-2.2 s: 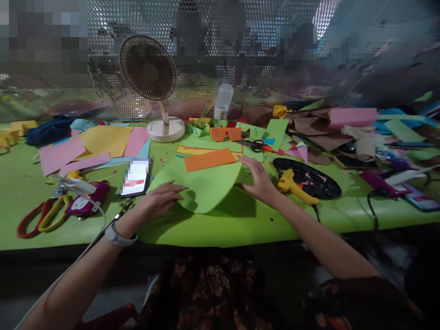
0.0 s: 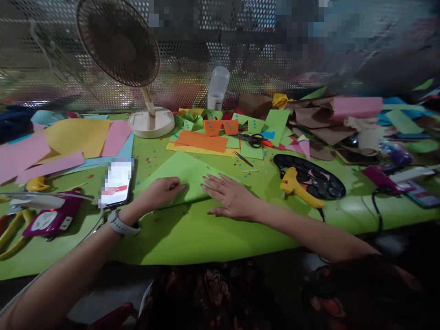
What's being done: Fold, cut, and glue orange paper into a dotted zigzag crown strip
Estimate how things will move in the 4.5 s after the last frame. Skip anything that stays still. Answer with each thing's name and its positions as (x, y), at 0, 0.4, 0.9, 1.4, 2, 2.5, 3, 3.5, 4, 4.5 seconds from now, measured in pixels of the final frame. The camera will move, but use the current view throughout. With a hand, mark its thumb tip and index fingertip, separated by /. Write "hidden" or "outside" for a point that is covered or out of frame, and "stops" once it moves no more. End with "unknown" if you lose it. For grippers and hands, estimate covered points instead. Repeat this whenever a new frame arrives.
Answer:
left hand: (186, 185)/(173, 193) (185, 184)/(175, 191) (182, 182)/(177, 179) (181, 181)/(177, 180) stops
right hand: (209, 215)/(202, 188) (208, 214)/(201, 189) (207, 213)/(202, 186) (206, 210)/(203, 184) (206, 208)/(204, 183) (206, 208)/(204, 183) (206, 210)/(205, 184) (206, 214)/(205, 184) (208, 213)/(207, 184) (209, 212)/(210, 183)

